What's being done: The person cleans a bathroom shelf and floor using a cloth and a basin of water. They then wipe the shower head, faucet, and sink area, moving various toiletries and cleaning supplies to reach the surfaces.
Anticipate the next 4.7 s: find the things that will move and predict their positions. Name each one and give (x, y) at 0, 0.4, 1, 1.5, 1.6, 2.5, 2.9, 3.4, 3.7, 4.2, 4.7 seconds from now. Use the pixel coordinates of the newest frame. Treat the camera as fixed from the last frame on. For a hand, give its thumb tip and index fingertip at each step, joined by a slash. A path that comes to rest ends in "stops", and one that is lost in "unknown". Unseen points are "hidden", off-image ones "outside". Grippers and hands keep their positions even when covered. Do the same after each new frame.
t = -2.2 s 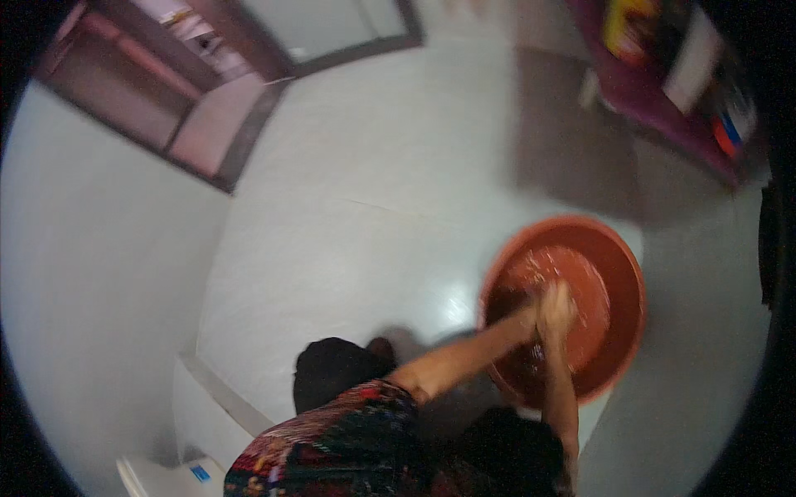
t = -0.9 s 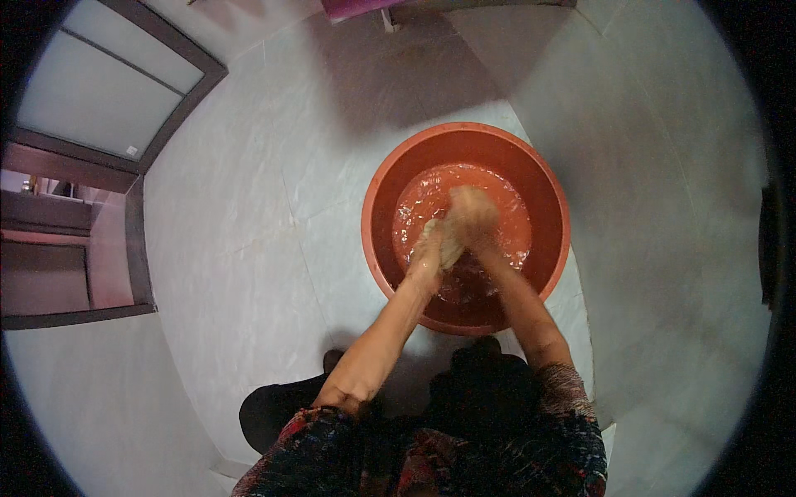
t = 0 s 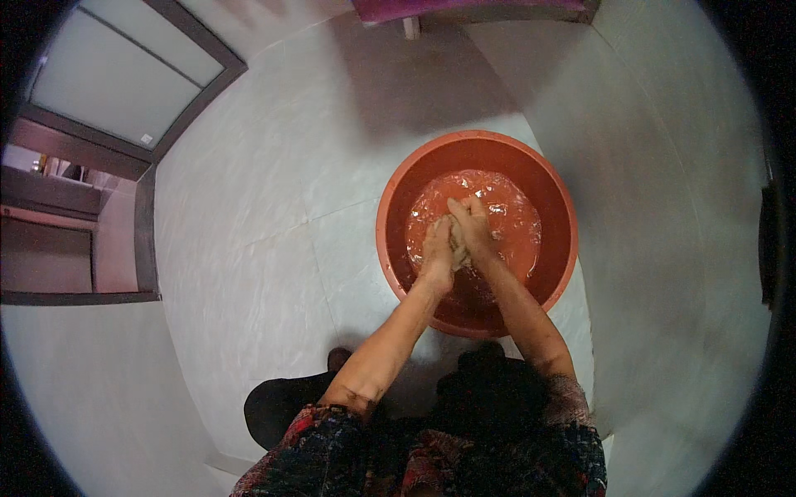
beige ribbed cloth: (458, 246) (469, 242) (478, 230) (477, 257) (468, 253) (486, 262) (464, 253) (480, 237) (455, 231) (500, 212) (518, 288)
left hand: (445, 219)/(456, 217) (476, 222)/(489, 231) (498, 249)/(498, 242) (486, 265)/(471, 260) (476, 271)/(464, 256) (513, 284)/(488, 278) (495, 270)/(492, 270) (486, 257)/(478, 222) (449, 199)/(455, 199) (490, 185)/(511, 202) (515, 212)/(522, 241)
right hand: (452, 208)/(453, 215) (469, 217)/(466, 205) (464, 188)/(457, 197) (478, 227)/(476, 233) (465, 222)/(460, 228) (474, 218)/(458, 221) (464, 223)/(456, 228) (489, 202)/(482, 204) (463, 232)/(468, 221) (520, 180)/(521, 177) (535, 178)/(536, 173)

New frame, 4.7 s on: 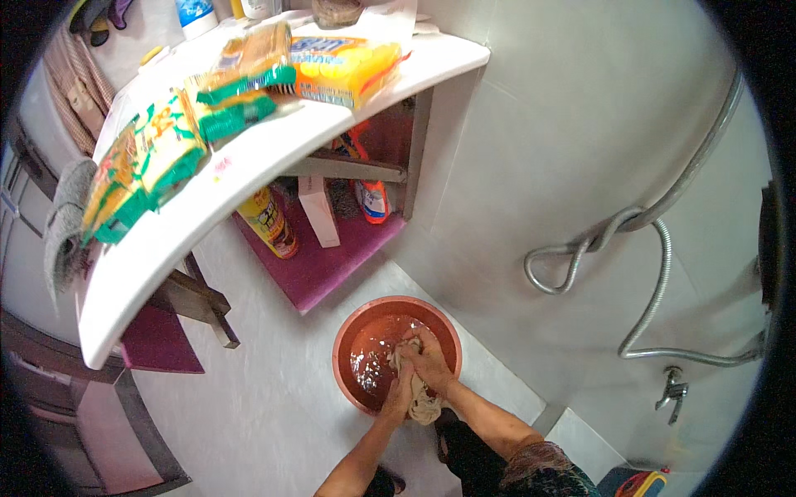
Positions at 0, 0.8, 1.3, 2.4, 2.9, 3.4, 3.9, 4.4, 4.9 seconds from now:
beige ribbed cloth: (419, 388) (435, 416) (482, 459) outside hidden hidden hidden hidden hidden
left hand: (402, 360)/(415, 362) (421, 408)/(423, 410) (473, 468)/(466, 458) outside unknown
right hand: (404, 344)/(405, 340) (450, 402)/(448, 396) (505, 440)/(510, 432) unknown

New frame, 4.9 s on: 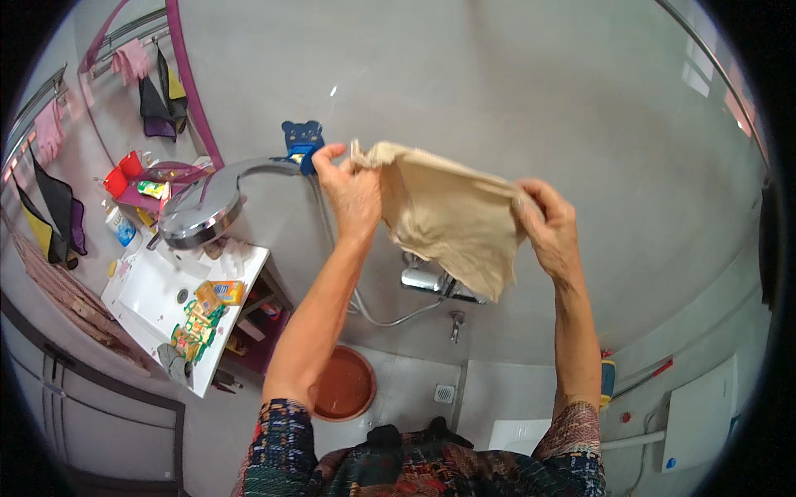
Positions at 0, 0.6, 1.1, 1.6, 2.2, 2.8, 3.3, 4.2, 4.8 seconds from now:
beige ribbed cloth: (448, 217) (526, 143) (437, 50) (267, 52) (395, 103) (379, 185) (329, 237) (303, 175) (245, 183)
left hand: (377, 153)/(349, 149) (561, 148)/(557, 99) (471, 25)/outside (281, 23)/(232, 31) (420, 86)/(377, 60) (410, 162)/(368, 143) (307, 229)/(309, 216) (264, 192)/(281, 173) (210, 211)/(223, 190)
right hand: (517, 200)/(515, 188) (607, 148)/(623, 121) (626, 150)/(644, 135) (624, 153)/(637, 133) (526, 160)/(529, 141) (517, 160)/(520, 143) (525, 151)/(523, 140) (391, 179)/(378, 144) (270, 185)/(240, 141)

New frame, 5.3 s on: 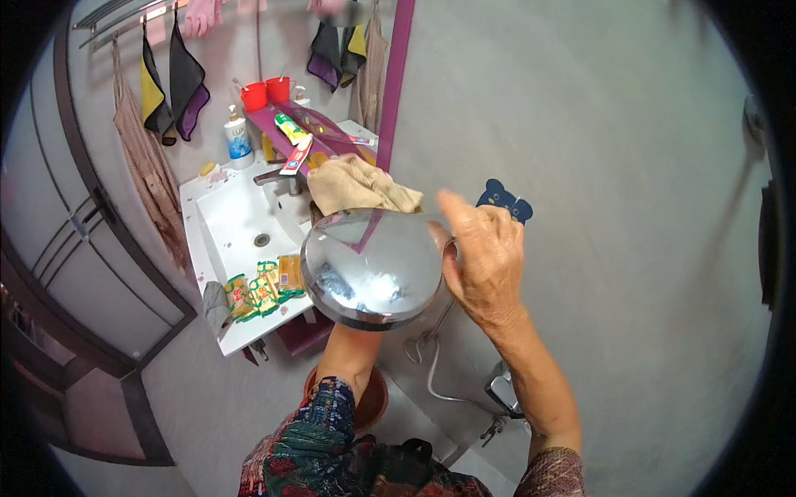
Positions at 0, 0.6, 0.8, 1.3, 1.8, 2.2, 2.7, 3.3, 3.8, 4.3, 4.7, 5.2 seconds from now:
beige ribbed cloth: (358, 189) (465, 138) (423, 155) (428, 298) (434, 249) (523, 291) (520, 321) (602, 377) (650, 378) (498, 313) (530, 332) (720, 380)
left hand: (352, 228)/(372, 213) (354, 273)/(369, 258) (367, 260)/(381, 245) (428, 254)/(437, 241) (465, 250)/(455, 234) (563, 298)/(539, 258) (553, 322)/(519, 287) (619, 389)/(614, 358) (540, 370)/(540, 356) (480, 372)/(473, 361) (491, 362)/(478, 346) (551, 365)/(548, 315)
right hand: (448, 241)/(451, 191) (442, 235)/(445, 212) (445, 235)/(447, 212) (469, 270)/(477, 221) (618, 322)/(626, 302) (603, 332)/(612, 315) (602, 340)/(605, 332) (599, 416)/(636, 372) (670, 361)/(685, 345) (492, 329)/(489, 318) (524, 346)/(519, 333) (702, 369)/(730, 351)

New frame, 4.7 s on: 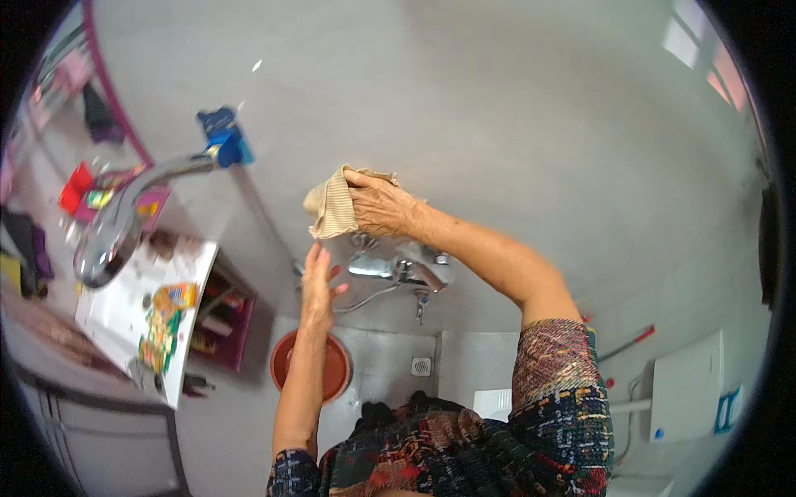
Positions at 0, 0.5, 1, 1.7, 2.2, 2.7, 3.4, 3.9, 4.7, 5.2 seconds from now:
beige ribbed cloth: (346, 201) (599, 110) (690, 143) (666, 236) (620, 200) (480, 211) (540, 275) (323, 413) (199, 403) (209, 417)
left hand: (326, 250)/(320, 245) (369, 213)/(326, 174) (470, 166)/(403, 94) (441, 165)/(376, 100) (456, 169)/(407, 99) (365, 318)/(332, 300) (339, 440)/(326, 432) (291, 476)/(284, 464) outside outside/(263, 496)
right hand: (350, 216)/(337, 208) (564, 113)/(582, 73) (667, 119)/(702, 115) (670, 216)/(685, 227) (599, 184)/(640, 177) (477, 226)/(462, 216) (530, 297)/(529, 291) (320, 402)/(307, 390) (196, 390)/(184, 387) (204, 402)/(192, 403)

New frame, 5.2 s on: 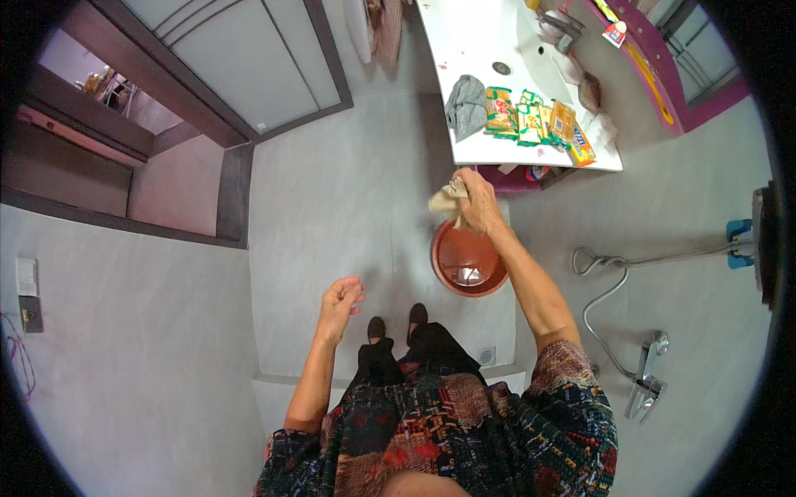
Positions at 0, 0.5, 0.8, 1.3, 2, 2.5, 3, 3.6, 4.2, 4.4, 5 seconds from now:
beige ribbed cloth: (450, 199) (451, 190) (465, 163) (475, 189) (442, 296) (468, 310) (568, 245) (591, 197) (629, 357) (684, 409) (656, 363)
gray cloth: (466, 106) (466, 106) (466, 106) (466, 106) (466, 106) (468, 102) (469, 147) (468, 139) (450, 137) (420, 162) (470, 226)
left hand: (358, 284)/(359, 281) (336, 274)/(340, 270) (284, 270)/(288, 267) (268, 260)/(275, 259) (396, 170)/(394, 159) (468, 118)/(463, 86) (462, 163)/(463, 135) (464, 155)/(456, 126) (447, 142)/(436, 123) (418, 150)/(408, 145) (464, 224)/(469, 216)
right hand: (467, 188)/(462, 174) (457, 190)/(463, 177) (471, 169)/(481, 158) (483, 170)/(494, 166) (454, 276)/(449, 271) (483, 292)/(478, 289) (593, 235)/(589, 226) (590, 200)/(593, 192) (663, 363)/(661, 354) (692, 405)/(700, 397) (647, 354)/(659, 348)

